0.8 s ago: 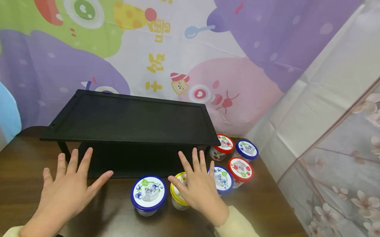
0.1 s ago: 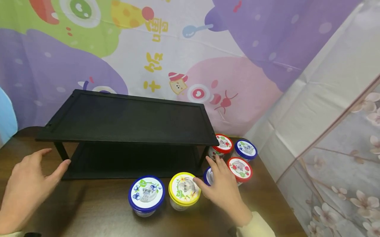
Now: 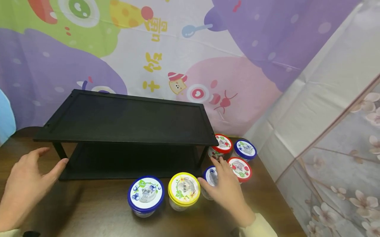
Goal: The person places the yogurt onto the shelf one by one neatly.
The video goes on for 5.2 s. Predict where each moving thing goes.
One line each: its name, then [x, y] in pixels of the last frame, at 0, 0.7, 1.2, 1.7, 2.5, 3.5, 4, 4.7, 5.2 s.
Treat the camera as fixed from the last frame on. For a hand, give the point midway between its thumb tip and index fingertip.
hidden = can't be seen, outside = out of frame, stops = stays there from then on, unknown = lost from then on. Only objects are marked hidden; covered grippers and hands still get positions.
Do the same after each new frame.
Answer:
blue-lidded blueberry yogurt cup: [210, 180] [210, 180] [210, 180] [210, 180] [214, 180] hidden hidden [220, 175] [221, 168]
left hand: [62, 152] [61, 150] [60, 146] [60, 144] [64, 143] stops
right hand: [203, 166] [220, 174] [223, 178] [222, 182] [214, 185] unknown

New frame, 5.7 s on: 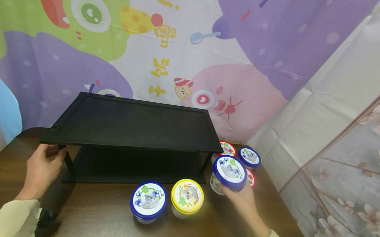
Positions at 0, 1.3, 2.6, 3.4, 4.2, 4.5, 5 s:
blue-lidded blueberry yogurt cup: [229, 174] [232, 161] [222, 150] [211, 142] [198, 137] [194, 136] [186, 131]
right hand: [225, 174] [227, 163] [217, 152] [207, 144] [196, 138] [192, 137] [185, 133]

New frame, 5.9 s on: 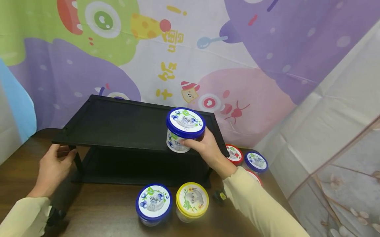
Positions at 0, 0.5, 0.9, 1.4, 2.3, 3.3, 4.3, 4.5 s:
blue-lidded blueberry yogurt cup: [185, 129] [181, 127] [176, 126] [171, 125] [156, 123] [143, 119] [133, 117] [132, 117]
right hand: [184, 130] [181, 128] [177, 127] [170, 126] [158, 123] [146, 119] [136, 117] [135, 117]

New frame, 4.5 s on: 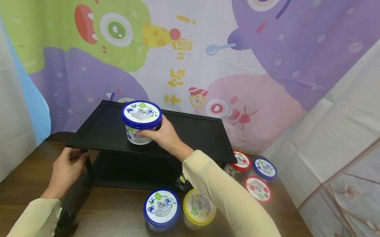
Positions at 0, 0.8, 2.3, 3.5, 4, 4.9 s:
blue-lidded blueberry yogurt cup: [141, 122] [136, 121] [117, 118] [108, 116] [105, 117] [103, 120]
right hand: [144, 122] [139, 121] [121, 118] [112, 116] [109, 117] [108, 119]

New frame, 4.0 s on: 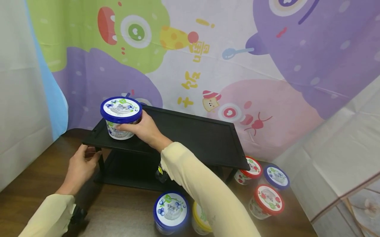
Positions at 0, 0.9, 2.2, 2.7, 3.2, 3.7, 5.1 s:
right hand: [125, 117] [124, 119] [126, 123] [128, 123] [136, 123] [144, 124] [172, 137]

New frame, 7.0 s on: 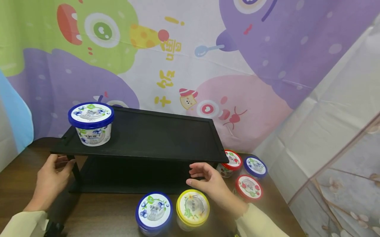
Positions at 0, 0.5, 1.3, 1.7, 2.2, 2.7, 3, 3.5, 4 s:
yellow-lidded yogurt cup: [192, 209] [192, 209] [192, 209] [193, 209] [192, 209] [192, 209] [194, 207] [209, 193] [216, 186]
right hand: [187, 170] [194, 178] [195, 197] [196, 205] [192, 208] [189, 206] [188, 204] [204, 188] [211, 182]

